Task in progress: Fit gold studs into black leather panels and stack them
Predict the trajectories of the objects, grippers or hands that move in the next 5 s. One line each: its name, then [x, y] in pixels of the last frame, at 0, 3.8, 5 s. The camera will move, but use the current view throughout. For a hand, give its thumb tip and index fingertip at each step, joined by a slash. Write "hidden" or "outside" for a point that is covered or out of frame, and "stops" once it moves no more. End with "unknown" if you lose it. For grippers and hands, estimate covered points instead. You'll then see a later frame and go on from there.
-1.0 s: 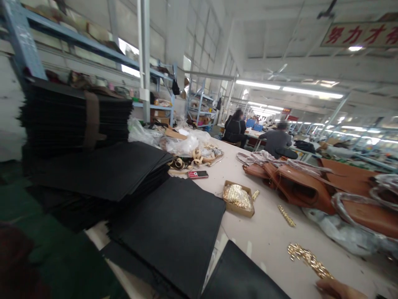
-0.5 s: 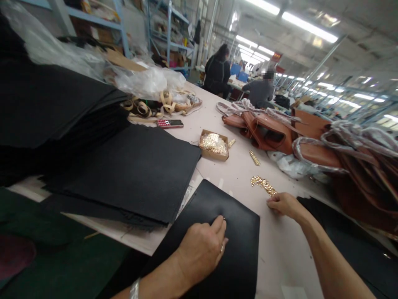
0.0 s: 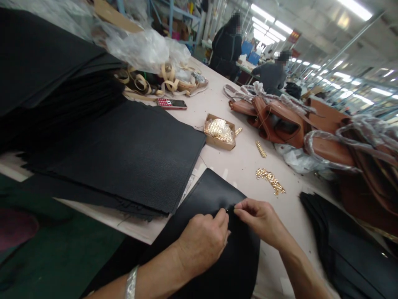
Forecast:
black leather panel: [211, 241] [360, 254] [360, 254]
black leather panel: [121, 154] [121, 154] [109, 164]
handful of gold studs: hidden [207, 250] [72, 249]
left hand: [227, 232]/[229, 217] [218, 249]/[221, 261] [99, 222]/[120, 211]

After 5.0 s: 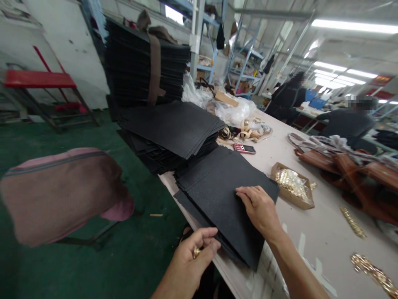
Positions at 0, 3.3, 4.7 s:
black leather panel: [225, 195] outside outside
left hand: [217, 240]/[217, 234] outside outside
right hand: [240, 193]/[236, 191] outside/[372, 287] outside

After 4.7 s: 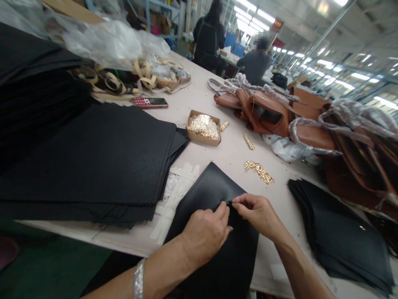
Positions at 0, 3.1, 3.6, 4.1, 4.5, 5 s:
black leather panel: [215, 233] [353, 288] [380, 246] [339, 247] stops
gold stud: [228, 203] [256, 200] hidden hidden hidden hidden
handful of gold studs: hidden hidden hidden [197, 242] [183, 242] hidden
right hand: [233, 205]/[231, 206] [323, 253]/[300, 237] [386, 251]/[376, 249] [286, 261]/[284, 248] [193, 261]/[189, 248] [170, 254]/[161, 254]

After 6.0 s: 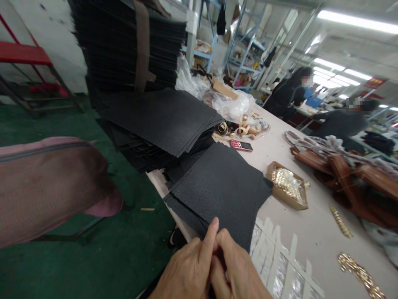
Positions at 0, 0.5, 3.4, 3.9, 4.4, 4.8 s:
black leather panel: [219, 193] [219, 193] outside outside outside outside
left hand: [210, 266]/[218, 222] [202, 247]/[204, 234] outside outside/[302, 298] outside outside
right hand: [213, 258]/[210, 261] [236, 189]/[227, 186] outside/[340, 284] [351, 268]/[335, 257] [351, 272]/[338, 260] [348, 273]/[347, 277]

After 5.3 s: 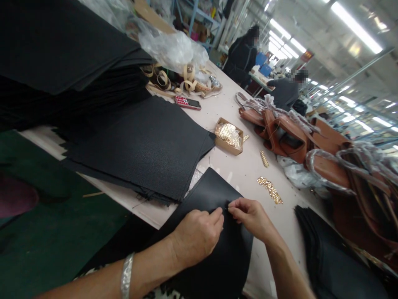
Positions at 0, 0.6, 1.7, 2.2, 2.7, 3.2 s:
black leather panel: [211, 233] [210, 227] [229, 241] [316, 265] [348, 268] [380, 287]
gold stud: [226, 208] [224, 208] [226, 207] [282, 200] hidden hidden
right hand: [230, 208]/[230, 210] [227, 209]/[227, 213] outside/[238, 283] [306, 262]/[305, 234] [366, 289]/[374, 297] [229, 257]/[220, 244]

